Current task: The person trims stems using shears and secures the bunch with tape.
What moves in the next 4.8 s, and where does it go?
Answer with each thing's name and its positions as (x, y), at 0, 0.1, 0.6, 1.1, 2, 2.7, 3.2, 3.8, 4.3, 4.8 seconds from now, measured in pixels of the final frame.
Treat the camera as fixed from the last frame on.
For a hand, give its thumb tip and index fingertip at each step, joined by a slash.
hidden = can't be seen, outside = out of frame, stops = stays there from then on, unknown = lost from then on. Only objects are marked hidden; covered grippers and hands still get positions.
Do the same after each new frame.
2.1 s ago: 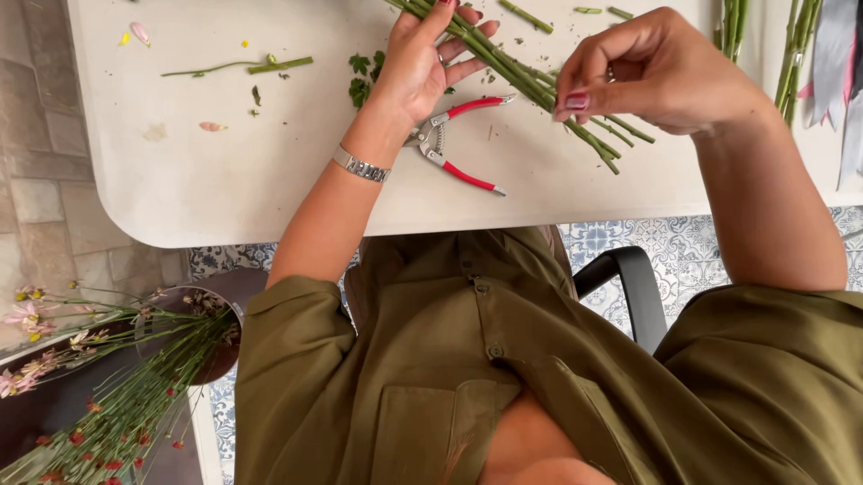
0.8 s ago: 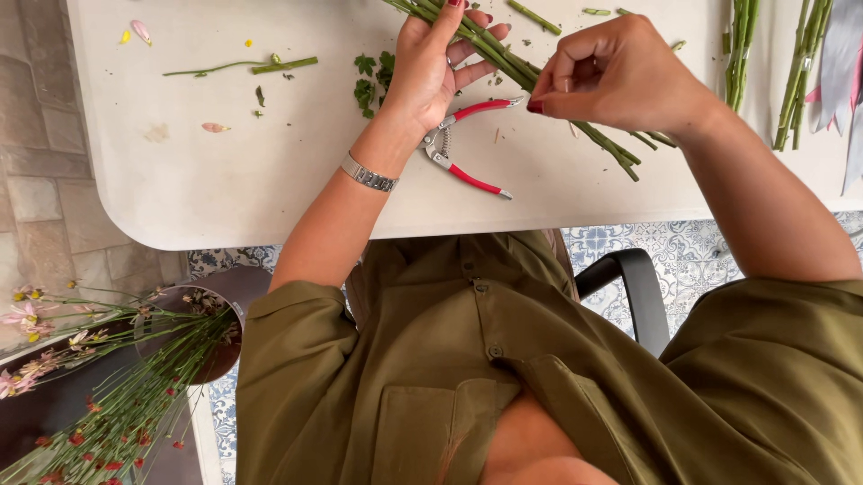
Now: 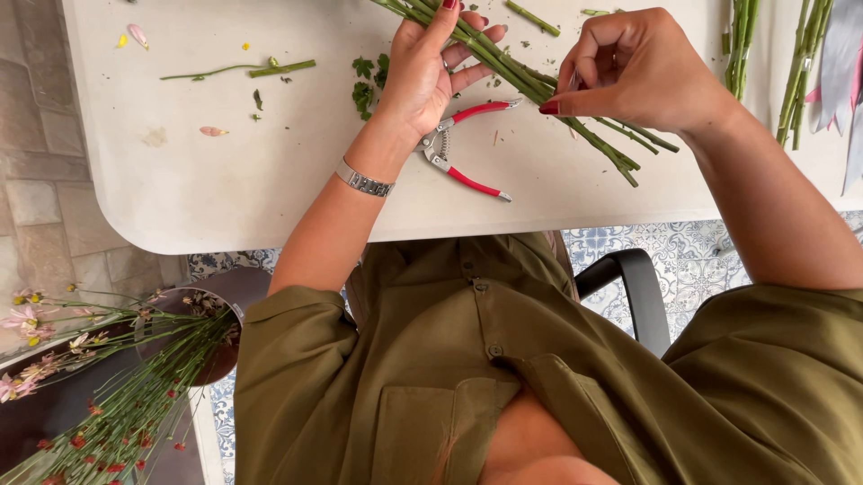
bunch of red flowers with long green stems: (510, 70) (508, 70) (507, 69) (505, 68) (505, 68) (505, 68) (504, 69) (508, 67) (527, 69) (532, 78)
strip of clear tape: (574, 82) (570, 84) hidden hidden (555, 79) (560, 76) (552, 79) (543, 92) (562, 79) (562, 90)
left hand: (456, 2)/(465, 18) (456, 2)/(466, 21) (456, 3)/(464, 21) (455, 3)/(463, 23) (453, 3)/(466, 30) (452, 5)/(461, 23) (457, 5)/(467, 28) outside/(470, 25) (495, 32)/(494, 19) (507, 37)/(498, 31)
right hand: (548, 107)/(597, 93) (557, 107)/(593, 89) (562, 84)/(576, 87) (533, 113)/(581, 108) (540, 103)/(597, 81) (540, 107)/(583, 70) (554, 85)/(598, 76) (523, 116)/(571, 87) (565, 57)/(577, 63) (550, 71)/(578, 74)

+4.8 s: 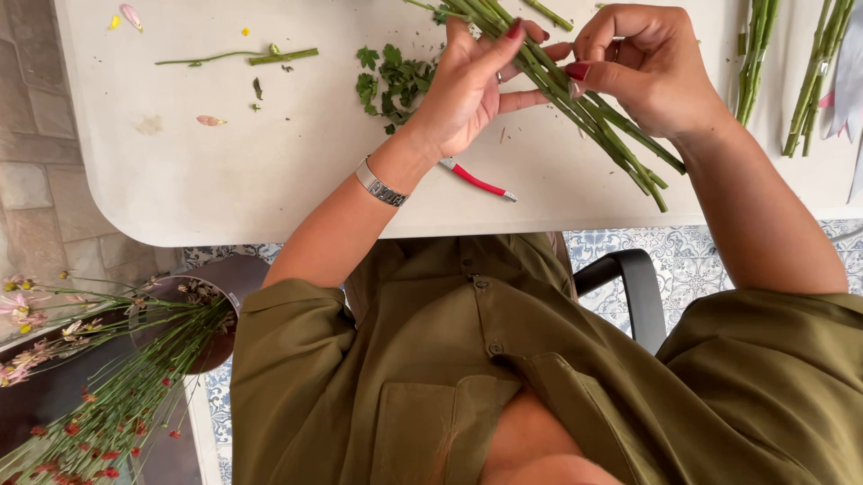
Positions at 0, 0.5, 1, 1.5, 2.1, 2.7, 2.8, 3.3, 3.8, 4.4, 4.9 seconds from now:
bunch of red flowers with long green stems: (545, 75) (544, 68) (546, 69) (543, 66) (543, 67) (544, 65) (542, 64) (547, 59) (548, 57) (538, 52) (536, 48)
strip of clear tape: (574, 89) (580, 81) (581, 79) (579, 77) (585, 69) (567, 71) (567, 76) (575, 81) (580, 79) (568, 73) (565, 68)
left hand: (521, 32)/(511, 25) (563, 92)/outside (558, 90)/outside (558, 87)/(503, 23) (558, 90)/(501, 38) (556, 89)/(489, 47) (554, 85)/(484, 47) (558, 78)/(497, 30) (558, 77)/(509, 31) (554, 75)/(540, 18) (551, 62)/(531, 18)
right hand: (563, 69)/(592, 74) (582, 56)/(588, 66) (590, 50)/(596, 63) (588, 47)/(598, 59) (604, 38)/(616, 50) (575, 77)/(573, 94) (572, 87)/(552, 100) (540, 117)/(551, 135) (559, 143)/(572, 106) (527, 145)/(511, 144) (589, 99)/(564, 94)

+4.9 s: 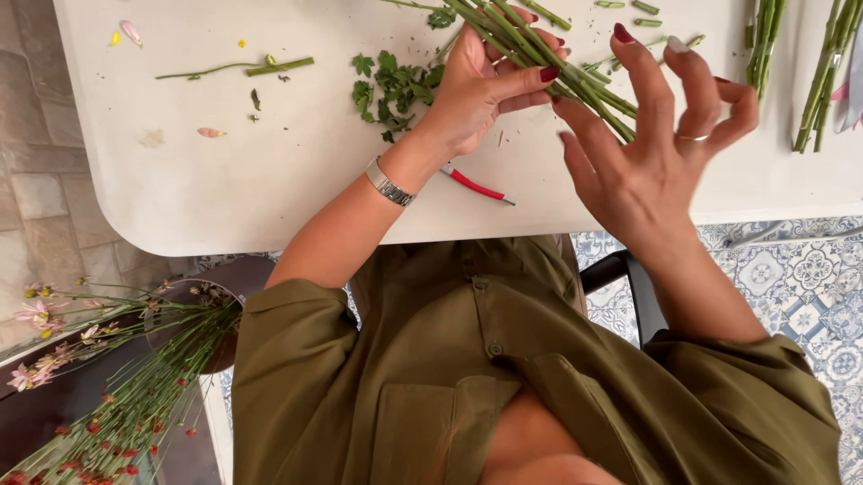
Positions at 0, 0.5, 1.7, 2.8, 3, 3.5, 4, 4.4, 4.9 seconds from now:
bunch of red flowers with long green stems: (537, 57) (538, 53) (532, 64) (528, 71) (529, 67) (528, 75) (524, 65) (504, 47) outside
strip of clear tape: (566, 78) (564, 77) (559, 91) (551, 96) (557, 97) (554, 103) hidden hidden hidden
left hand: (552, 70)/(532, 26) (551, 72)/(525, 27) (548, 78)/(530, 36) (528, 48)/(519, 26) (528, 45)/(521, 28) (534, 60)/(524, 46) (537, 61)/(526, 48) (529, 53)/(532, 32) outside
right hand: (592, 109)/(565, 105) (587, 64)/(559, 98) (571, 75)/(582, 67) (536, 105)/(532, 94) (546, 109)/(547, 98) (668, 45)/(632, 50) (549, 100)/(557, 129) (536, 114)/(535, 141) (533, 131)/(517, 152)

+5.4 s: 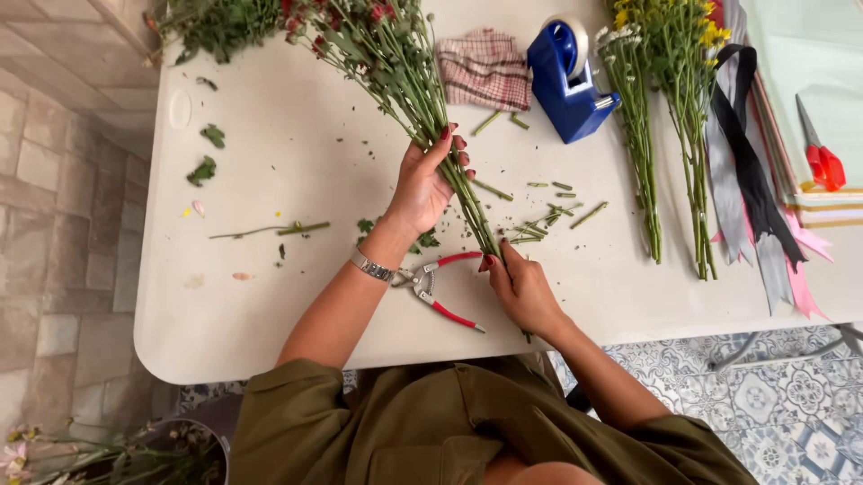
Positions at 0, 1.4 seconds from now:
bunch of red flowers with long green stems: (431, 135) (445, 168)
left hand: (450, 133)/(454, 127) (355, 75)/(366, 73)
right hand: (493, 260)/(486, 267) (524, 262)/(533, 258)

